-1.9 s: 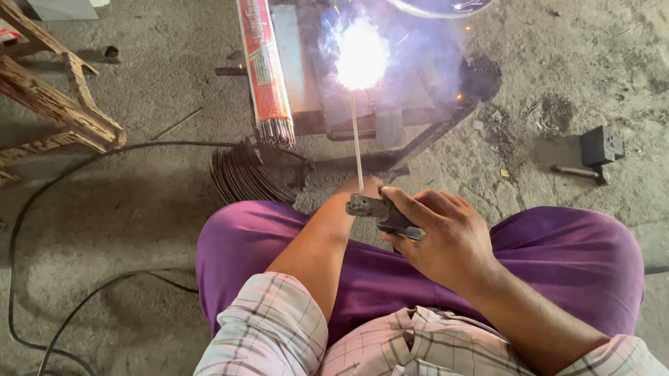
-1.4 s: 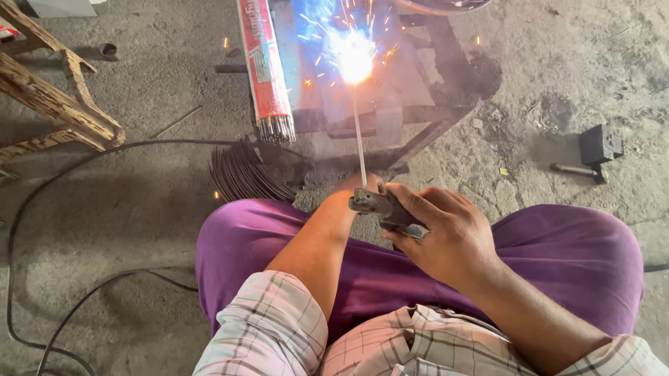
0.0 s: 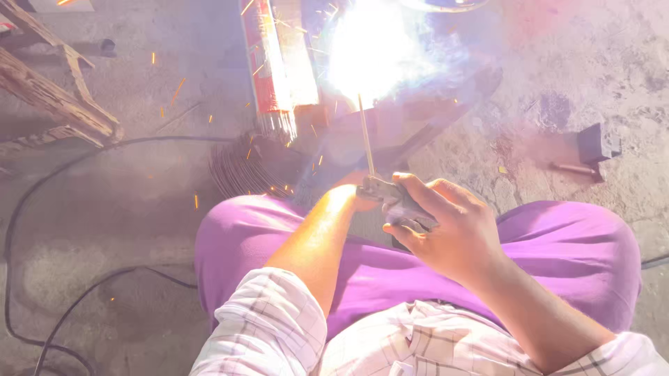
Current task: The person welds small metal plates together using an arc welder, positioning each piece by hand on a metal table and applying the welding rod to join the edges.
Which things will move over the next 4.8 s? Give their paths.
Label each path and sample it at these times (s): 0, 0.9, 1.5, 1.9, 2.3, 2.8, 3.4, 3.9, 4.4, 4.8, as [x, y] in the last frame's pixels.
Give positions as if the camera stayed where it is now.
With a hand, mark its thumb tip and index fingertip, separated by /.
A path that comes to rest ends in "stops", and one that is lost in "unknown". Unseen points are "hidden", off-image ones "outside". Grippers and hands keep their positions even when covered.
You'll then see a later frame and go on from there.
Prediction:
black electrode holder with welding rod: [397, 203] [403, 219] [406, 213] [409, 211] [409, 210] [411, 211] [583, 131] [540, 136] [562, 100] [569, 97]
gray metal plate with welded bracket: [379, 61] [379, 61] [379, 61] [379, 61] [379, 61] [379, 61] [379, 61] [406, 54] [415, 85] [401, 94]
left hand: [398, 199]/[393, 190] [394, 199]/[380, 193] [392, 196]/[380, 200] [376, 196]/[372, 192] [378, 199]/[374, 193] [367, 202]/[372, 194] [376, 180]/[365, 178] [345, 144]/[368, 153] [302, 143]/[317, 158] [286, 143]/[290, 149]
right hand: [391, 229]/[399, 178] [398, 245]/[402, 198] [399, 243]/[404, 194] [402, 241]/[405, 192] [401, 240]/[406, 189] [404, 240]/[409, 188] [604, 115]/[578, 118] [553, 124]/[534, 124] [549, 116]/[563, 90] [557, 116]/[571, 85]

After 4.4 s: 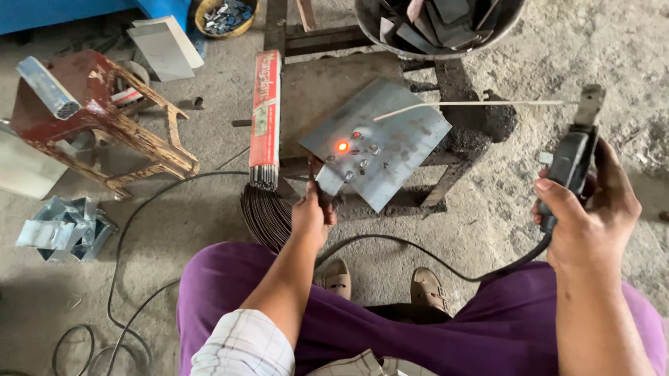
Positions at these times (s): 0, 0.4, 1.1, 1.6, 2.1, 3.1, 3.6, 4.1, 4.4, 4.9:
black electrode holder with welding rod: [573, 155] [569, 154] [544, 158] [545, 156] [535, 163] [533, 158] [533, 158] [546, 156] [535, 158] [536, 157]
left hand: [309, 184]/[326, 196] [300, 183]/[303, 188] [295, 186]/[300, 185] [303, 191]/[306, 186] [304, 194]/[307, 187] [301, 193]/[306, 185] [302, 189]/[303, 178] [302, 188]/[302, 179] [302, 187]/[305, 184] [303, 188]/[310, 185]
right hand: [542, 178]/[585, 137] [538, 183]/[586, 134] [510, 187]/[563, 141] [506, 188]/[544, 152] [508, 194]/[556, 149] [505, 188]/[552, 139] [505, 186]/[547, 142] [511, 187]/[552, 146] [504, 189]/[551, 144] [512, 192]/[553, 142]

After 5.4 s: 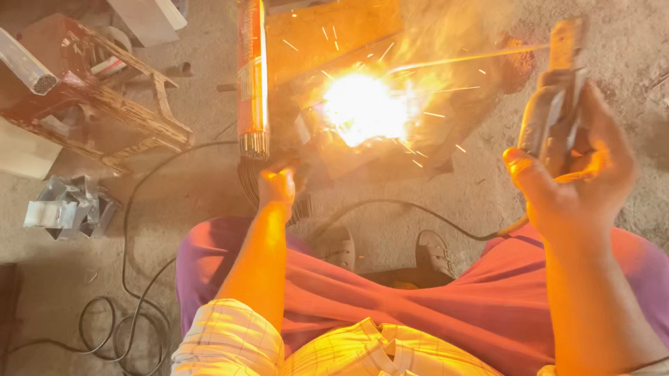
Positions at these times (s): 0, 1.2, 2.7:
left hand: [297, 163]/[304, 161] [293, 165]/[298, 158] [297, 148]/[305, 156]

